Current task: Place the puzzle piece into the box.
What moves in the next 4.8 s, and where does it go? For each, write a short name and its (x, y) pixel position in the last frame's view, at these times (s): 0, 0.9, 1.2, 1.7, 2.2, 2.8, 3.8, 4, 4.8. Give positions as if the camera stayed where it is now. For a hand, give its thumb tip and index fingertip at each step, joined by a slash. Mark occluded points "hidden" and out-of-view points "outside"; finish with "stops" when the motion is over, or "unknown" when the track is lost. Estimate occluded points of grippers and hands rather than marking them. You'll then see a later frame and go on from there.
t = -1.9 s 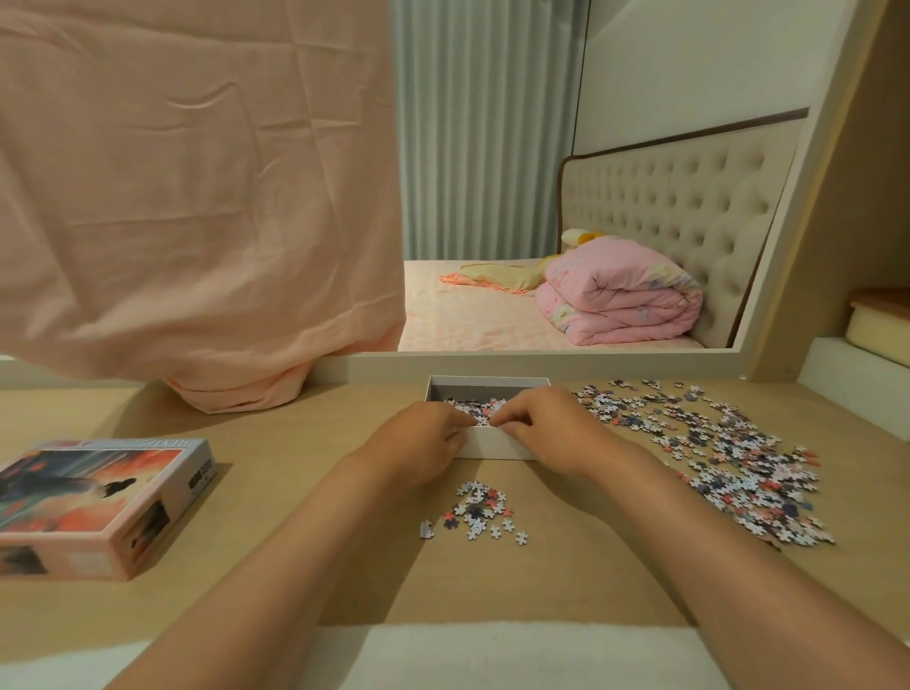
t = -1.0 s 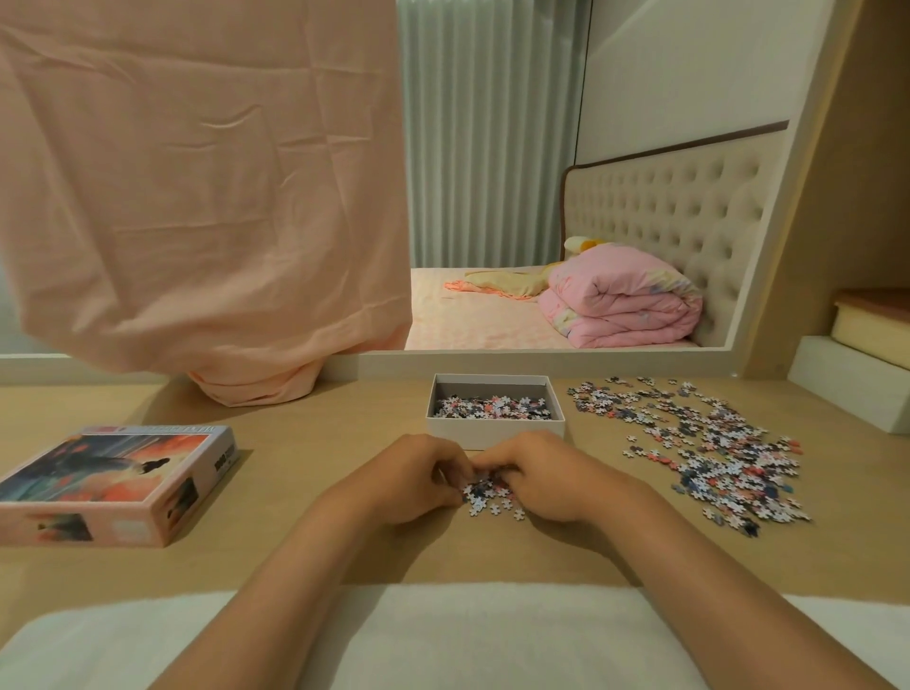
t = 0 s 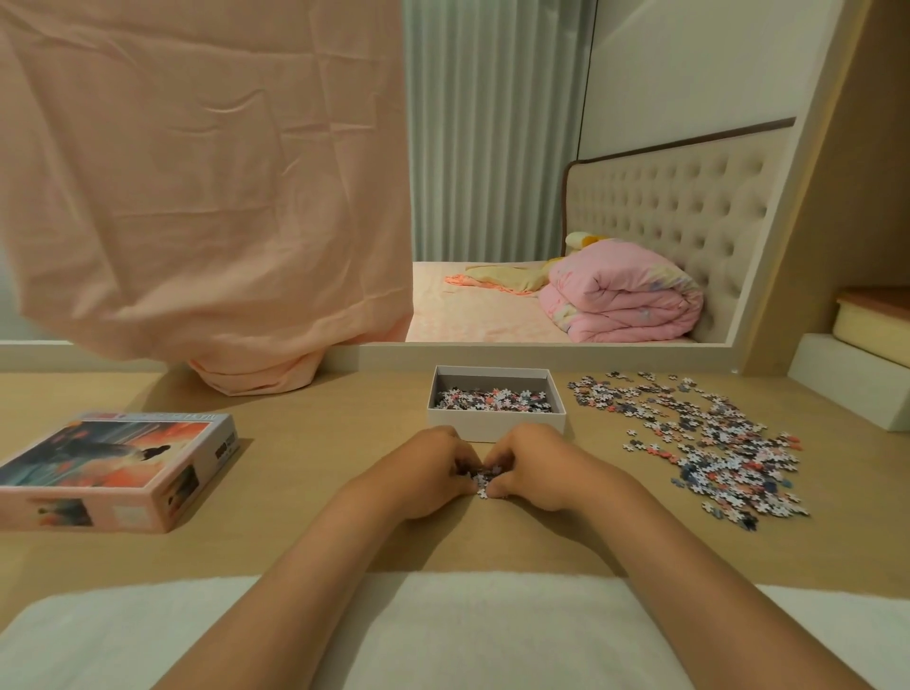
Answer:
small bunch of puzzle pieces: (483, 479) (484, 380) (483, 489) (480, 486) (479, 488) (481, 487) (481, 487) (489, 491) (478, 478)
left hand: (479, 478)/(485, 463) (484, 386)/(483, 371) (470, 390)/(477, 381) (469, 489)/(478, 476) (475, 487)/(476, 479) (466, 471)/(474, 463) (477, 486)/(484, 476) (483, 502)/(494, 491) (461, 393)/(456, 395)
right hand: (482, 490)/(478, 476) (493, 384)/(484, 374) (501, 386)/(494, 384) (486, 499)/(477, 473) (481, 489)/(482, 486) (496, 387)/(491, 391) (499, 494)/(487, 473) (501, 493)/(498, 486) (492, 391)/(496, 391)

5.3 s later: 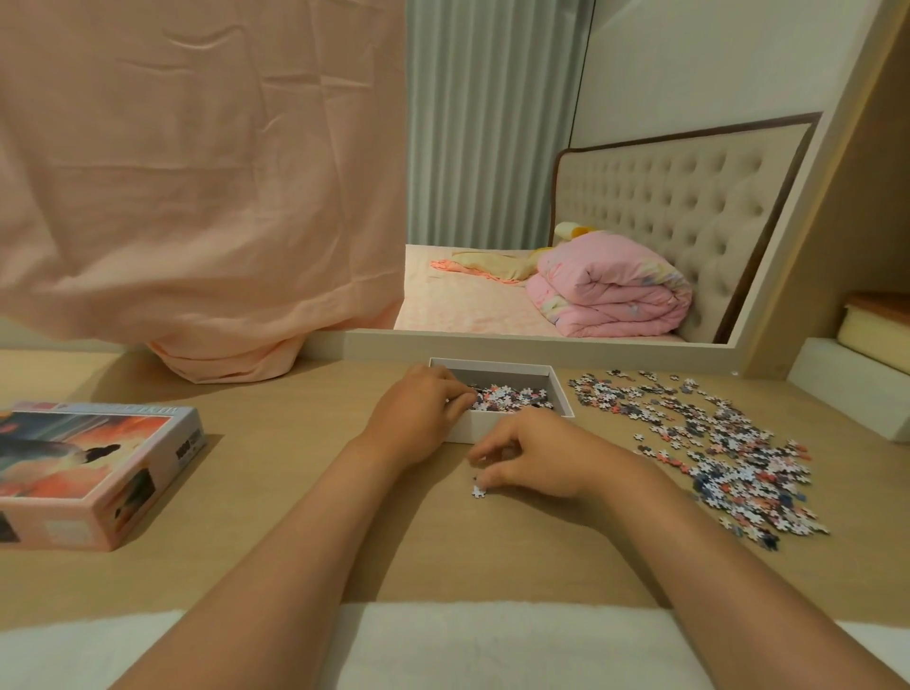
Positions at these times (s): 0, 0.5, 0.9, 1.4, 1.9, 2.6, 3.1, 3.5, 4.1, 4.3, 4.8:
small bunch of puzzle pieces: (479, 489) (492, 455) hidden hidden hidden hidden hidden hidden hidden hidden hidden
large bunch of puzzle pieces: (754, 491) (754, 491) (754, 491) (754, 491) (714, 498) (669, 483) (641, 502) (629, 503) (641, 499) (608, 498) (528, 490)
left hand: (472, 392)/(475, 394) (484, 411)/(491, 397) (485, 414)/(492, 396) (596, 430)/(598, 395) (730, 531)/(677, 433) (692, 501)/(647, 430) (601, 448)/(596, 421) (582, 436)/(573, 384) (665, 540)/(625, 447) (643, 539)/(600, 440) (555, 525)/(544, 449)
right hand: (474, 481)/(467, 460) (484, 453)/(489, 456) (524, 386)/(516, 383) (607, 417)/(604, 394) (677, 444)/(669, 428) (665, 448)/(648, 432) (635, 438)/(616, 415) (608, 456)/(593, 454) (655, 471)/(664, 437) (610, 465)/(610, 435) (531, 453)/(515, 473)

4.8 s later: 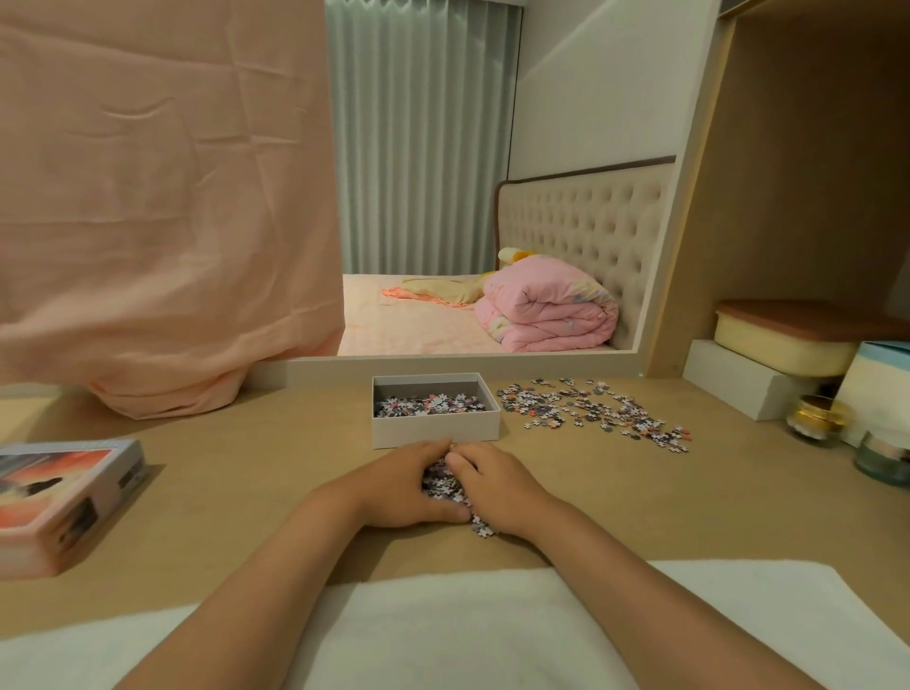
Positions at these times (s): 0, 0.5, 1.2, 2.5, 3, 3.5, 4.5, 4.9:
left hand: (471, 511)/(464, 449) (492, 536)/(485, 456) (414, 441)/(415, 404) (436, 462)/(444, 456) (412, 399)/(423, 397) (417, 433)/(419, 408) (429, 481)/(438, 460) (456, 521)/(443, 463)
right hand: (451, 453)/(440, 472) (456, 459)/(448, 451) (462, 429)/(453, 402) (448, 466)/(445, 461) (437, 400)/(431, 396) (439, 427)/(434, 424) (444, 497)/(429, 470) (463, 536)/(449, 459)

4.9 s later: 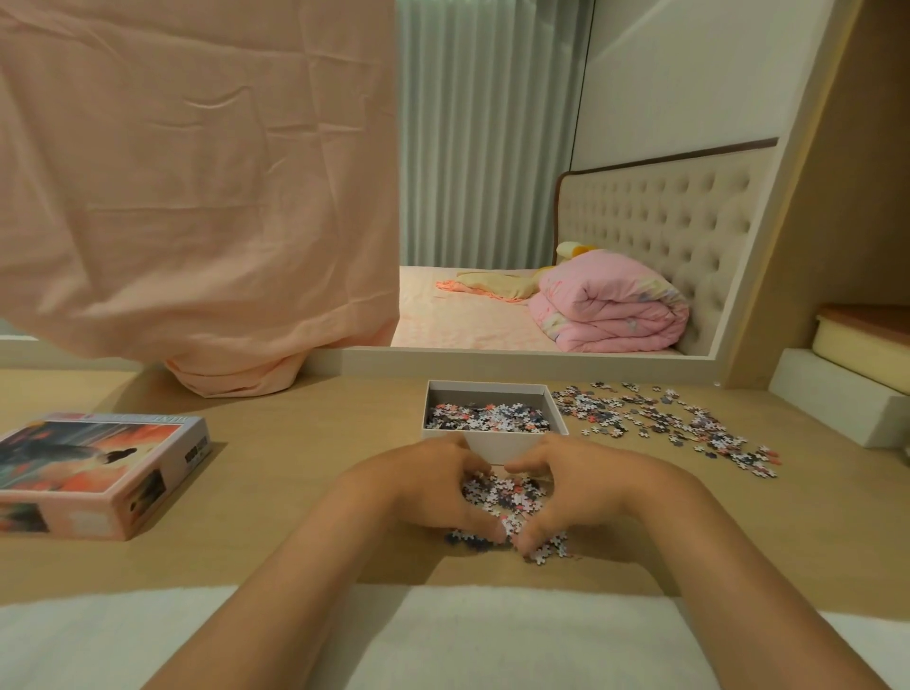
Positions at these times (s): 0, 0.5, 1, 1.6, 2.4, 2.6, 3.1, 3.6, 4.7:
large bunch of puzzle pieces: (505, 502) (500, 501) (487, 420) (495, 520) (519, 514) (522, 513) (519, 502) (491, 506) (483, 462)
left hand: (507, 530)/(493, 466) (490, 496)/(491, 488) (472, 413)/(475, 408) (458, 408)/(467, 385) (525, 552)/(521, 483) (523, 535)/(526, 486) (520, 515)/(525, 477) (468, 549)/(482, 466) (491, 458)/(492, 449)
right hand: (514, 547)/(500, 462) (506, 510)/(502, 488) (501, 425)/(496, 419) (494, 395)/(479, 386) (557, 566)/(534, 515) (555, 563)/(541, 505) (523, 511)/(512, 475) (533, 530)/(518, 490) (495, 468)/(495, 465)

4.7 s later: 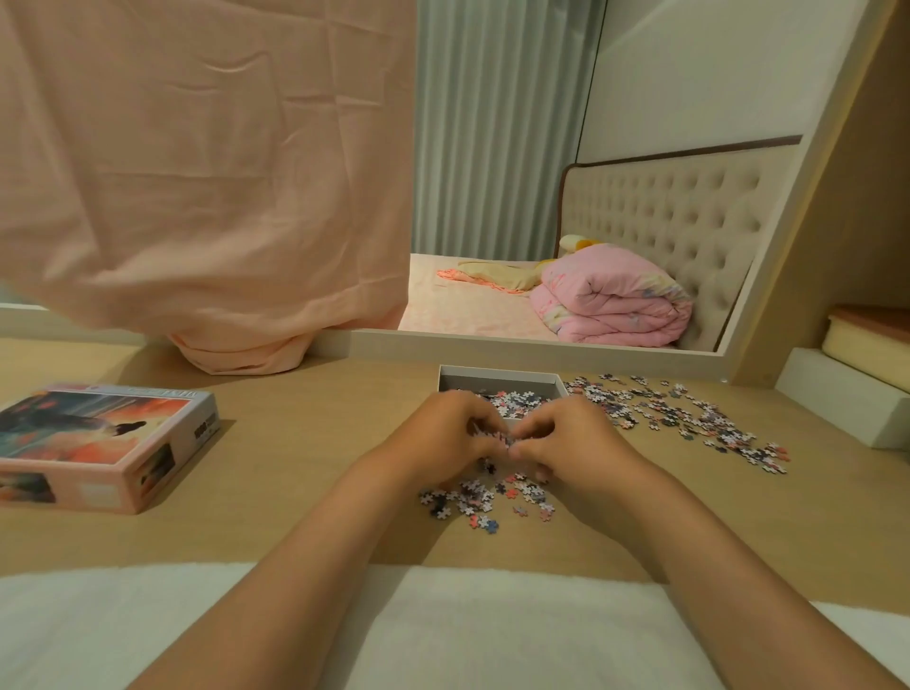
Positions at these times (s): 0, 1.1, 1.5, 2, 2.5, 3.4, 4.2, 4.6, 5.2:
large bunch of puzzle pieces: (498, 448) (478, 497) (478, 497) (478, 497) (478, 497) (510, 494) (491, 492) (487, 480) (496, 392)
left hand: (507, 444)/(508, 435) (465, 371)/(477, 363) (496, 415)/(499, 407) (491, 422)/(496, 389) (469, 448)/(470, 442) (506, 506)/(505, 465) (499, 519)/(490, 464) (496, 491)/(494, 469) (505, 393)/(498, 395)
right hand: (510, 454)/(510, 451) (479, 409)/(469, 401) (496, 406)/(491, 400) (504, 396)/(494, 397) (498, 436)/(461, 442) (539, 473)/(500, 458) (503, 520)/(502, 468) (495, 497)/(489, 476) (509, 406)/(505, 395)

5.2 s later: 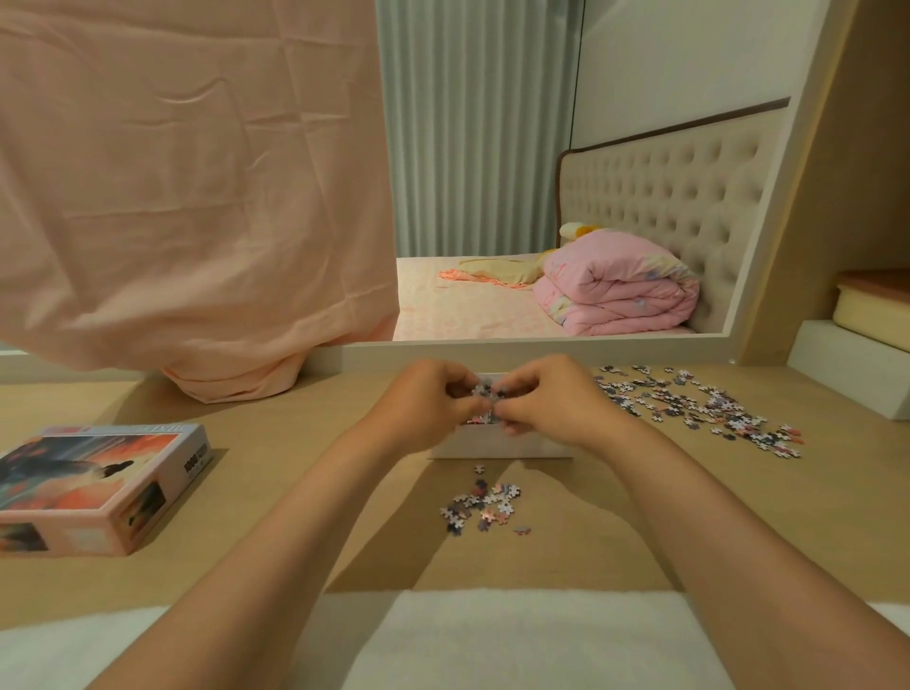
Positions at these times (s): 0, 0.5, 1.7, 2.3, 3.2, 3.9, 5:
large bunch of puzzle pieces: (485, 398) (482, 509) (488, 505) (499, 501) (484, 496) (492, 432) (503, 495)
left hand: (490, 400)/(485, 403) (476, 386)/(485, 382) (465, 506)/(465, 483) (486, 508)/(490, 463) (478, 497)/(490, 478) (490, 439)/(493, 437) (481, 489)/(484, 478)
right hand: (497, 413)/(493, 401) (513, 386)/(487, 383) (521, 480)/(473, 483) (514, 529)/(518, 485) (482, 509)/(479, 481) (496, 452)/(500, 441) (496, 471)/(484, 472)

